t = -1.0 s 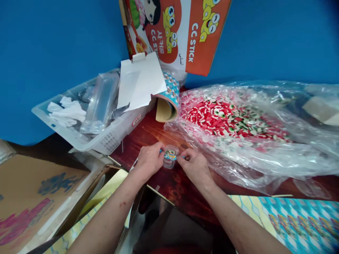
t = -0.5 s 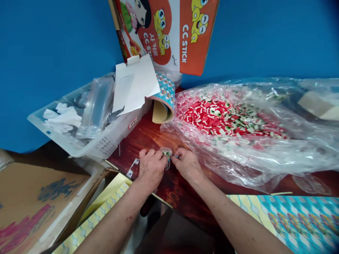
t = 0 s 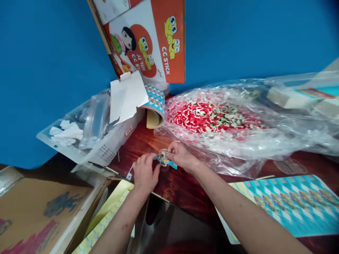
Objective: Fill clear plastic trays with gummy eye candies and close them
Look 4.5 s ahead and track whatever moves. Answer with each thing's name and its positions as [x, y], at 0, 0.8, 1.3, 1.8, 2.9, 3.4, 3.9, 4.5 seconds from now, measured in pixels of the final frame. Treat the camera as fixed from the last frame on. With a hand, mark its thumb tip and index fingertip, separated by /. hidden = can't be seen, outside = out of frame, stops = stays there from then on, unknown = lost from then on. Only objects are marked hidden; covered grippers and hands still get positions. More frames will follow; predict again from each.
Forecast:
filled eye-candy tray with blue label: [164, 159] outside hidden outside hidden hidden outside outside
left hand: [160, 165]/[158, 157] outside unknown
right hand: [165, 153]/[169, 153] outside unknown

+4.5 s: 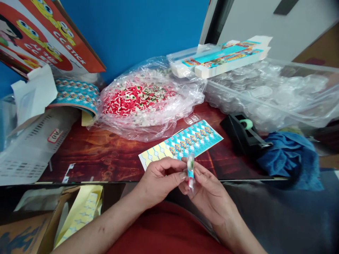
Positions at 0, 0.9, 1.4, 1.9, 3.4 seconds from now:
filled eye-candy tray with blue label: [191, 175] [194, 178] [197, 173] [200, 172] [192, 166]
left hand: [189, 175]/[191, 169] [187, 181]/[198, 186] [187, 178]/[199, 179] [186, 177]/[198, 176] [190, 167]/[189, 170]
right hand: [194, 172]/[187, 162] [197, 174]/[190, 158] [202, 167]/[196, 152] [207, 169]/[206, 150] [197, 161]/[193, 150]

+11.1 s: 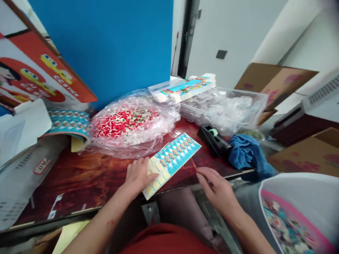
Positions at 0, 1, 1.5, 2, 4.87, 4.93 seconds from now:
blue and yellow sticker sheet: [169, 162] hidden hidden [200, 114] stops

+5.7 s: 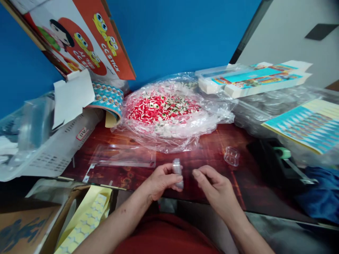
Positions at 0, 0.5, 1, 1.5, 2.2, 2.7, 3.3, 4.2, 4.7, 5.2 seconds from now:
stack of small clear trays: [177, 174] [187, 184] [185, 174] [190, 181] [180, 180] [180, 183] [179, 183] [172, 174] [163, 167] [194, 166]
small clear plastic tray: [231, 156] [231, 156] [231, 156] [231, 156] [231, 156] [231, 156] [231, 156] [231, 156] [241, 161] [246, 166]
small clear plastic tray: hidden hidden [206, 158] [214, 160] [214, 160] [214, 160] [214, 160] [214, 160] [228, 171] [224, 170]
small clear plastic tray: hidden hidden hidden hidden hidden hidden hidden hidden [194, 173] [207, 176]
small clear plastic tray: hidden hidden hidden hidden hidden hidden hidden [191, 177] [180, 174] [181, 170]
left hand: [187, 180]/[185, 173] [191, 192]/[192, 186] [191, 177]/[186, 171] [193, 186]/[192, 178] [187, 186]/[186, 176] [185, 190]/[185, 179] [185, 190]/[183, 177] [180, 174]/[175, 168] [171, 166]/[166, 163] [202, 174]/[197, 169]
right hand: [191, 172]/[189, 175] [190, 183]/[193, 191] [205, 162]/[208, 168] [199, 178]/[200, 187] [192, 177]/[195, 186] [187, 181]/[190, 188] [185, 180]/[189, 188] [189, 172]/[189, 178] [232, 171]/[228, 162] [217, 164]/[214, 155]

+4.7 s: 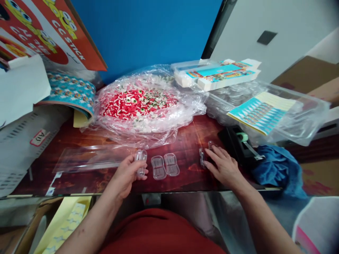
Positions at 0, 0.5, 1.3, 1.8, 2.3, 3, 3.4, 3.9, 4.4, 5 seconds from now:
long clear plastic tray: [93, 159] [93, 159] [93, 159] [91, 159] [142, 66] hidden hidden hidden hidden hidden
stack of small clear trays: [141, 164] [171, 158] [137, 163] [85, 181] [88, 181] [112, 179] [116, 186] [108, 180] [91, 176] [95, 192]
small clear plastic tray: [202, 157] [199, 157] [194, 156] stops
small clear plastic tray: [172, 164] [184, 165] [179, 155] [180, 161] stops
small clear plastic tray: [158, 167] [160, 163] [161, 157] [167, 157] stops
small clear plastic tray: hidden hidden hidden hidden hidden hidden [125, 181] [144, 167] [147, 161] [147, 161]
small clear plastic tray: hidden hidden hidden hidden hidden hidden hidden hidden [129, 162] [112, 166]
left hand: [149, 161]/[145, 159] [179, 164]/[175, 160] [145, 162]/[141, 158] [83, 179]/[93, 167] [87, 183]/[96, 169] [121, 189]/[119, 172] [122, 192]/[124, 178] [110, 176]/[118, 171] [98, 174]/[104, 168] [94, 195]/[106, 177]
right hand: [205, 157]/[202, 149] [192, 153]/[190, 145] [167, 164]/[164, 161] [123, 171]/[123, 172] [178, 94]/[179, 103] [120, 180]/[120, 185] [127, 182]/[131, 185] [147, 172]/[146, 174] [128, 172]/[130, 176] [100, 184]/[104, 190]

